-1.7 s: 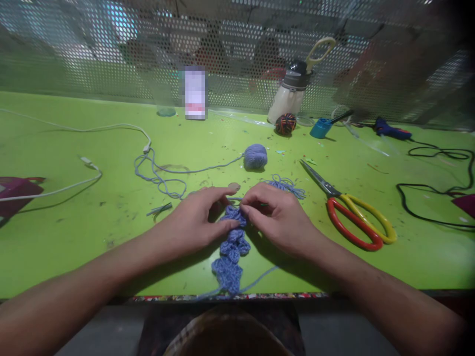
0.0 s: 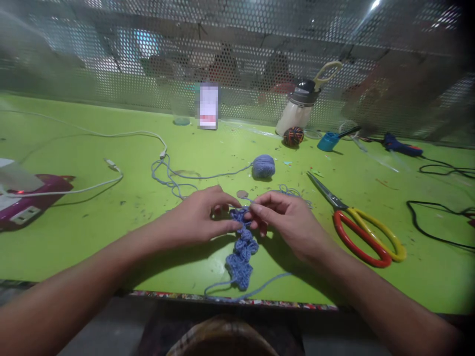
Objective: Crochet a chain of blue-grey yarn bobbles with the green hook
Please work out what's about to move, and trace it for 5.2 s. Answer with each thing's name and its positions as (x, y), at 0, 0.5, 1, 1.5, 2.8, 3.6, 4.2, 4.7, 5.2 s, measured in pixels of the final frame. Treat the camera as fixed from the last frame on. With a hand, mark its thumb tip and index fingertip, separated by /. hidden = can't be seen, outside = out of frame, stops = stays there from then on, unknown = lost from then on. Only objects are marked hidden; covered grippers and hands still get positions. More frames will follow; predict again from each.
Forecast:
blue-grey crocheted bobble chain: (242, 248) (240, 244) (241, 250) (241, 254) (245, 250) (244, 256) (235, 236) (239, 241) (239, 237)
scissors with red and yellow handles: (352, 218) (352, 218) (352, 218) (352, 218) (352, 218) (352, 218) (354, 216) (348, 215) (374, 250)
left hand: (241, 219)/(242, 213) (234, 219)/(234, 226) (241, 218)/(236, 216) (242, 208)/(237, 209) (251, 218)/(251, 224) (251, 221)/(246, 229) (237, 208)/(233, 212) (240, 208)/(236, 214) (241, 206)/(237, 209)
right hand: (248, 206)/(251, 212) (248, 207)/(252, 214) (241, 218)/(245, 221) (238, 219)/(241, 225) (250, 206)/(250, 196) (266, 184)/(267, 175) (346, 215)/(343, 219) (362, 233)/(345, 203) (371, 257)/(344, 223)

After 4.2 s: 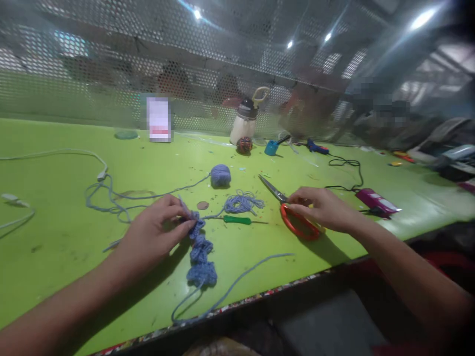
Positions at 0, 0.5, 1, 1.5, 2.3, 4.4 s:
blue-grey crocheted bobble chain: (200, 250) (205, 254) (204, 250) (208, 252) (211, 256) (210, 249)
scissors with red and yellow handles: (291, 208) (291, 206) (306, 229) (294, 237) (274, 238) (295, 201)
right hand: (288, 207)/(287, 211) (303, 218)/(290, 197) (306, 236)/(288, 214) (290, 260)/(271, 222) (262, 257)/(254, 227) (252, 214)/(252, 219)

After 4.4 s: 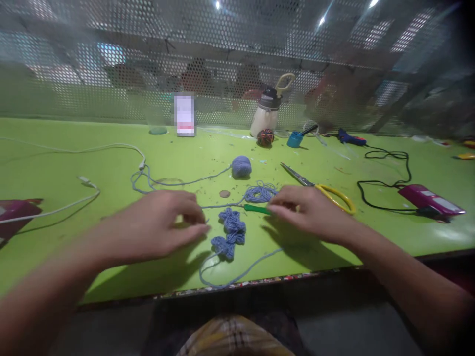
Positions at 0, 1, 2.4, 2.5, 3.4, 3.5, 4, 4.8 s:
blue-grey crocheted bobble chain: (231, 232) (212, 205) (224, 210) (224, 211) (227, 204) stops
right hand: (273, 203)/(272, 209) (225, 214)/(214, 199) (232, 180)/(238, 181) (230, 180)/(237, 183) (225, 195)/(227, 173) (226, 191)/(230, 172) (228, 191)/(234, 176) (225, 191)/(225, 171)

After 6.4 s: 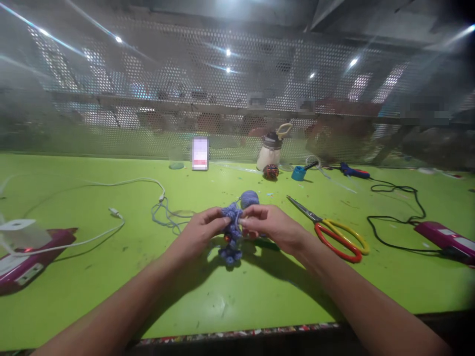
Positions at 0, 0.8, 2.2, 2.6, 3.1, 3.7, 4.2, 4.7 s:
blue-grey crocheted bobble chain: (232, 234) (231, 241) (231, 244) (229, 245) (230, 246) (233, 249) stops
left hand: (234, 218)/(238, 219) (232, 228)/(236, 225) (241, 231)/(244, 229) (241, 229)/(240, 226) (241, 228)/(240, 231) (245, 233)/(242, 231) stops
right hand: (239, 222)/(243, 221) (252, 201)/(254, 207) (256, 204)/(255, 209) (258, 209)/(257, 214) (254, 207)/(256, 211) (253, 208)/(256, 211) (253, 210)/(254, 214) (253, 212)/(252, 212)

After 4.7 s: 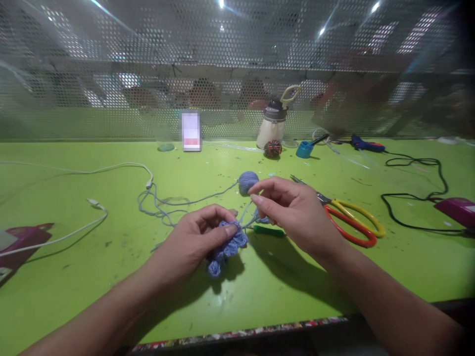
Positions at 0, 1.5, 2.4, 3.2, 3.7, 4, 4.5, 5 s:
blue-grey crocheted bobble chain: (226, 248) (225, 252) (226, 246) (230, 246) (227, 249) (227, 260) (225, 272) (225, 270)
left hand: (240, 225)/(236, 225) (239, 227)/(235, 231) (234, 229)/(235, 225) (228, 237)/(239, 233) (229, 237)/(238, 233) (238, 233)/(232, 237) stops
right hand: (251, 199)/(250, 200) (241, 223)/(241, 234) (244, 232)/(239, 234) (249, 249)/(252, 272) (246, 240)/(240, 253) (243, 234)/(242, 244) (233, 242)/(242, 239) (233, 241)/(241, 239)

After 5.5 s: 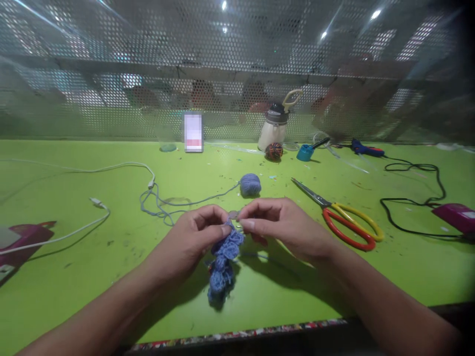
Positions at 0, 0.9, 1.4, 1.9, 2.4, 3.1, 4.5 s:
blue-grey crocheted bobble chain: (224, 263) (224, 262) (222, 263) (223, 260) (226, 260) (232, 256) (227, 261)
green crochet hook: (273, 235) (273, 235) (269, 235) (289, 238) (270, 260) (268, 262) (243, 251)
right hand: (239, 228)/(240, 224) (341, 219)/(331, 207) (284, 237)/(282, 238) (294, 243)/(292, 246) (267, 264)/(265, 269) (265, 266)/(261, 268) (235, 256)/(236, 233)

